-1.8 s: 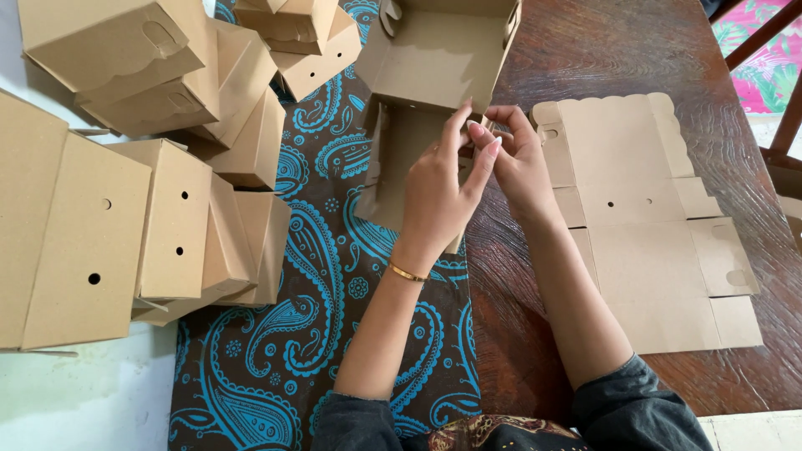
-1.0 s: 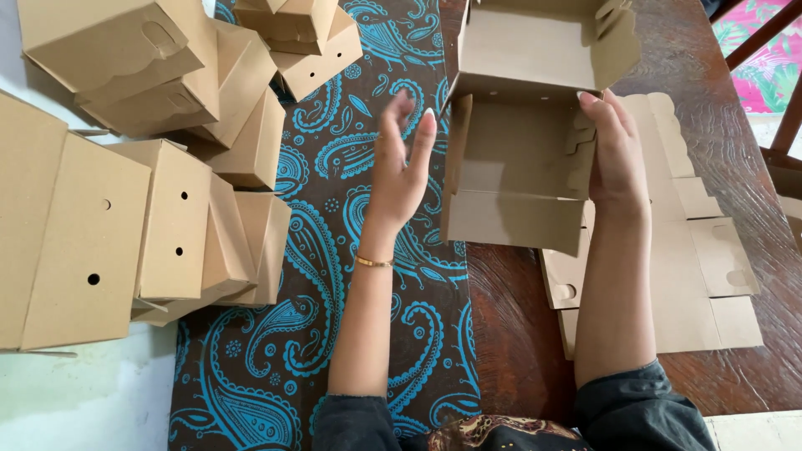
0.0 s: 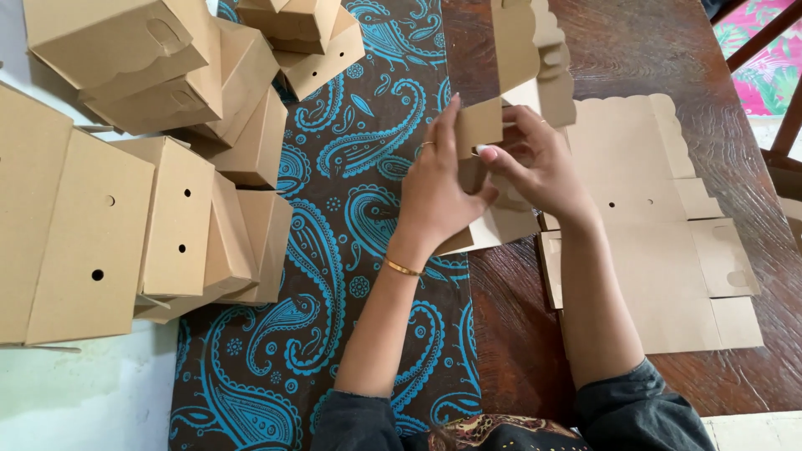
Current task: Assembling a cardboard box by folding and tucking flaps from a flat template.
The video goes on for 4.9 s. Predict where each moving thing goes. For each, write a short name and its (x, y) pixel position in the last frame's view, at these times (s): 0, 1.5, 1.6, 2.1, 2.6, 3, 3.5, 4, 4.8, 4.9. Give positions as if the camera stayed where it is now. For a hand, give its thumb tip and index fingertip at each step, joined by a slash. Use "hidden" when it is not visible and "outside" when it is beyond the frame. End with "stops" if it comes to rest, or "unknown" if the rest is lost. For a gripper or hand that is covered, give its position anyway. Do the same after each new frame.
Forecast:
brown cardboard box with scalloped lid: (504, 132) (510, 157) (506, 161) (494, 144) (494, 141) (494, 138) (488, 138) (482, 145) (491, 151) (491, 151)
left hand: (490, 187)/(456, 97) (488, 150)/(471, 155) (469, 137)/(453, 152) (450, 140)/(440, 146) (451, 145)/(437, 149) (454, 137)/(439, 148) (469, 136)/(445, 147) (475, 133)/(446, 140) (468, 130)/(450, 97) (467, 132)/(448, 95)
right hand: (477, 148)/(486, 124) (519, 117)/(509, 126) (508, 124)/(499, 128) (466, 150)/(470, 133) (466, 155)/(467, 137) (464, 157)/(467, 138) (471, 150)/(471, 130) (483, 152)/(470, 130) (480, 152)/(459, 136) (483, 150)/(461, 136)

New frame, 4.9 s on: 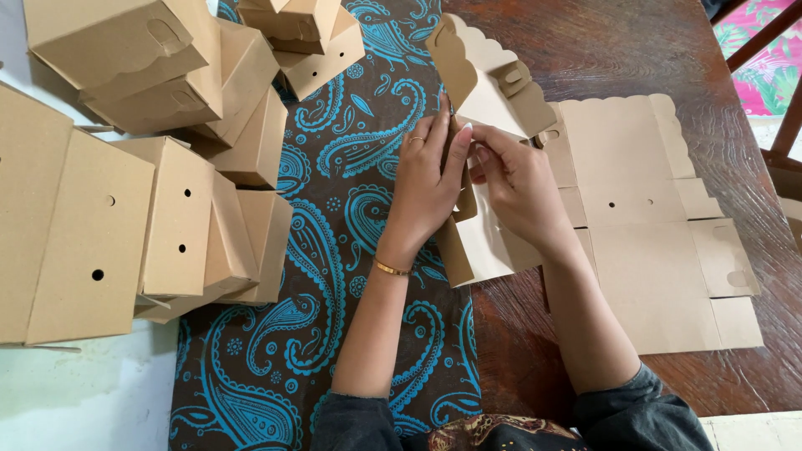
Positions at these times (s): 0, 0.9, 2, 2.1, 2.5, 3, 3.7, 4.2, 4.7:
brown cardboard box with scalloped lid: (491, 150) (495, 163) (456, 176) (457, 207) (450, 220) (446, 226) (445, 248) (441, 257) (439, 257)
left hand: (467, 131)/(448, 95) (452, 132)/(449, 78) (370, 117)/(380, 90) (381, 116)/(389, 92) (429, 125)/(429, 104) (464, 161)/(452, 136) (466, 180)/(452, 150) (439, 136)/(422, 134) (414, 140)/(399, 140)
right hand: (483, 150)/(461, 136) (529, 98)/(534, 110) (500, 164)/(517, 167) (491, 184)/(507, 184) (479, 178)/(497, 176) (481, 195)/(484, 179) (468, 189)/(471, 171) (471, 196)/(451, 174) (458, 187)/(443, 157)

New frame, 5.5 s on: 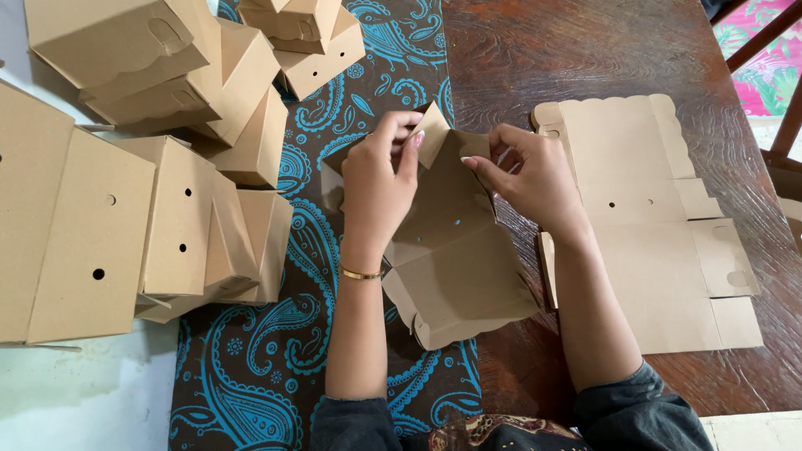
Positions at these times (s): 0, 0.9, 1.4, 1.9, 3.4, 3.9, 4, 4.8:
left hand: (418, 134)/(420, 121) (453, 158)/(456, 139) (456, 163)/(462, 138) (460, 162)/(465, 137) (446, 151)/(455, 122) (448, 150)/(458, 123) (447, 152)/(458, 124) (454, 161)/(464, 126)
right hand: (470, 163)/(490, 160) (473, 145)/(487, 157) (477, 142)/(495, 153) (479, 141)/(496, 153) (472, 146)/(493, 133) (475, 145)/(495, 140) (475, 145)/(496, 139) (470, 145)/(499, 132)

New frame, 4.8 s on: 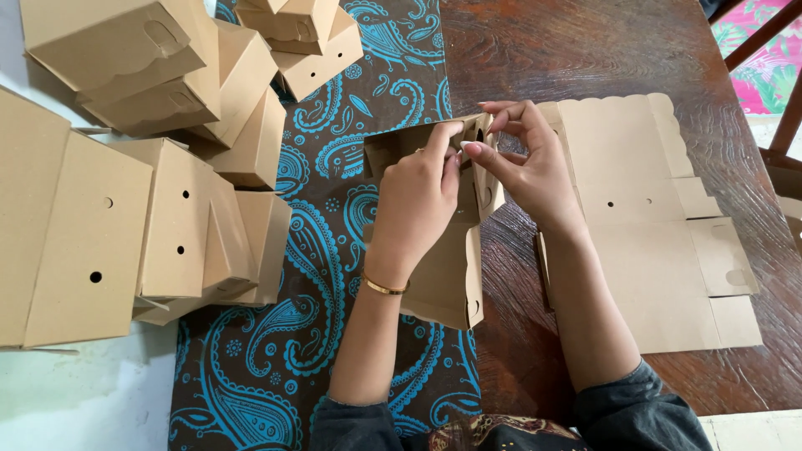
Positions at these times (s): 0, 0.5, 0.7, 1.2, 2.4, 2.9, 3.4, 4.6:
brown cardboard box with scalloped lid: (432, 219) (432, 217) (432, 217) (466, 201) (466, 188) (481, 194) (491, 200) (500, 207)
left hand: (452, 162)/(461, 126) (462, 164)/(475, 133) (464, 165)/(481, 134) (448, 135)/(440, 93) (445, 129)/(401, 81) (498, 175)/(459, 106) (511, 193)/(496, 162) (516, 200)/(513, 178)
right hand: (468, 146)/(497, 132) (465, 145)/(495, 130) (468, 144)/(497, 130) (521, 117)/(540, 116) (520, 119)/(509, 124) (526, 121)/(531, 130) (596, 99)/(591, 116) (616, 92)/(607, 109)

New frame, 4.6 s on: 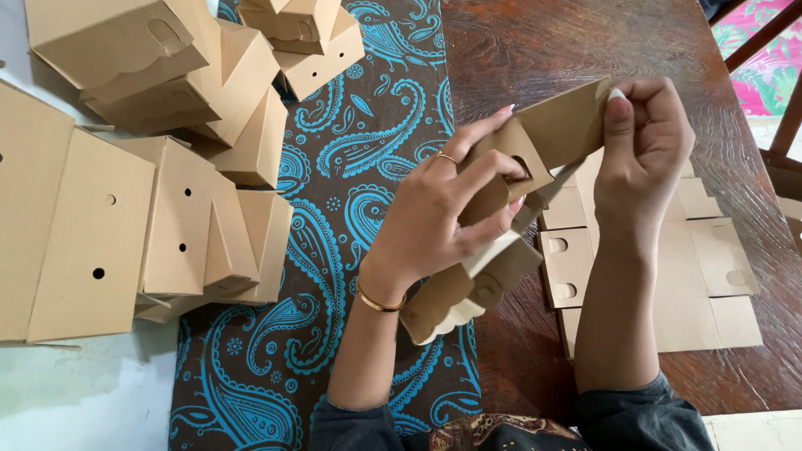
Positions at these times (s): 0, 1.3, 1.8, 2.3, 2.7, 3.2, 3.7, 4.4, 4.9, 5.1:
brown cardboard box with scalloped lid: (501, 207) (476, 194) (479, 198) (474, 198) (477, 194) (477, 190) (479, 188) (474, 191) (489, 157) (483, 151)
left hand: (517, 200)/(514, 178) (491, 141)/(474, 147) (494, 146)/(480, 148) (475, 138)/(463, 144) (481, 137)/(464, 150) (484, 140)/(476, 143) (488, 143)/(474, 145) (490, 143)/(471, 139) (494, 171)/(426, 71) (473, 153)/(404, 69)
right hand: (617, 93)/(607, 109) (503, 140)/(509, 129) (507, 142)/(513, 124) (489, 148)/(495, 129) (491, 150)/(503, 127) (501, 145)/(516, 119) (501, 147)/(508, 128) (504, 153)/(491, 136) (507, 155)/(484, 125) (527, 149)/(511, 121)

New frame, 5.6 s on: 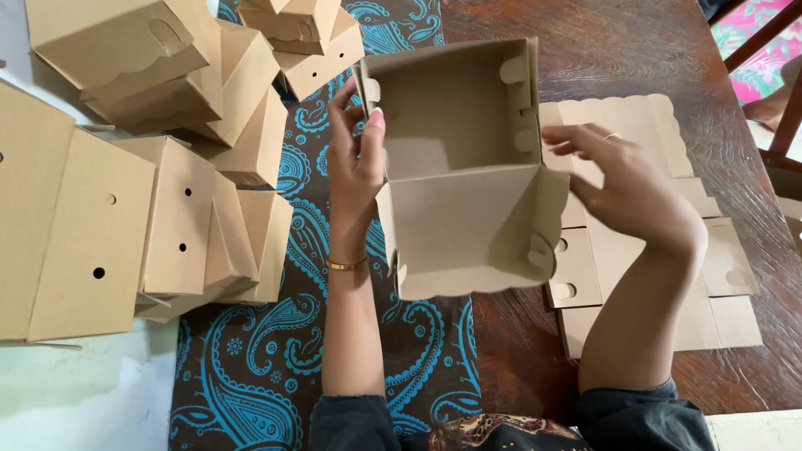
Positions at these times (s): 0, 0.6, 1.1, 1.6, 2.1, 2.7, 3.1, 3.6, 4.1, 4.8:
brown cardboard box with scalloped lid: (461, 173) (495, 150) (504, 130) (487, 136) (482, 143) (469, 159) (468, 165) (464, 181) (468, 165) (436, 114)
left hand: (374, 116)/(362, 84) (418, 132)/(379, 73) (419, 148)/(391, 76) (395, 150)/(403, 88) (429, 149)/(411, 89) (439, 172)/(418, 126) (439, 175)/(406, 148) (436, 165)/(400, 168) (433, 170)/(407, 153) (469, 139)/(472, 144)
right hand: (562, 177)/(541, 131) (546, 169)/(552, 98) (548, 172)/(547, 131) (526, 156)/(551, 97) (530, 143)/(547, 116) (495, 180)/(513, 142) (514, 166)/(531, 151) (513, 165)/(534, 169) (517, 162)/(531, 140) (482, 178)/(494, 106)

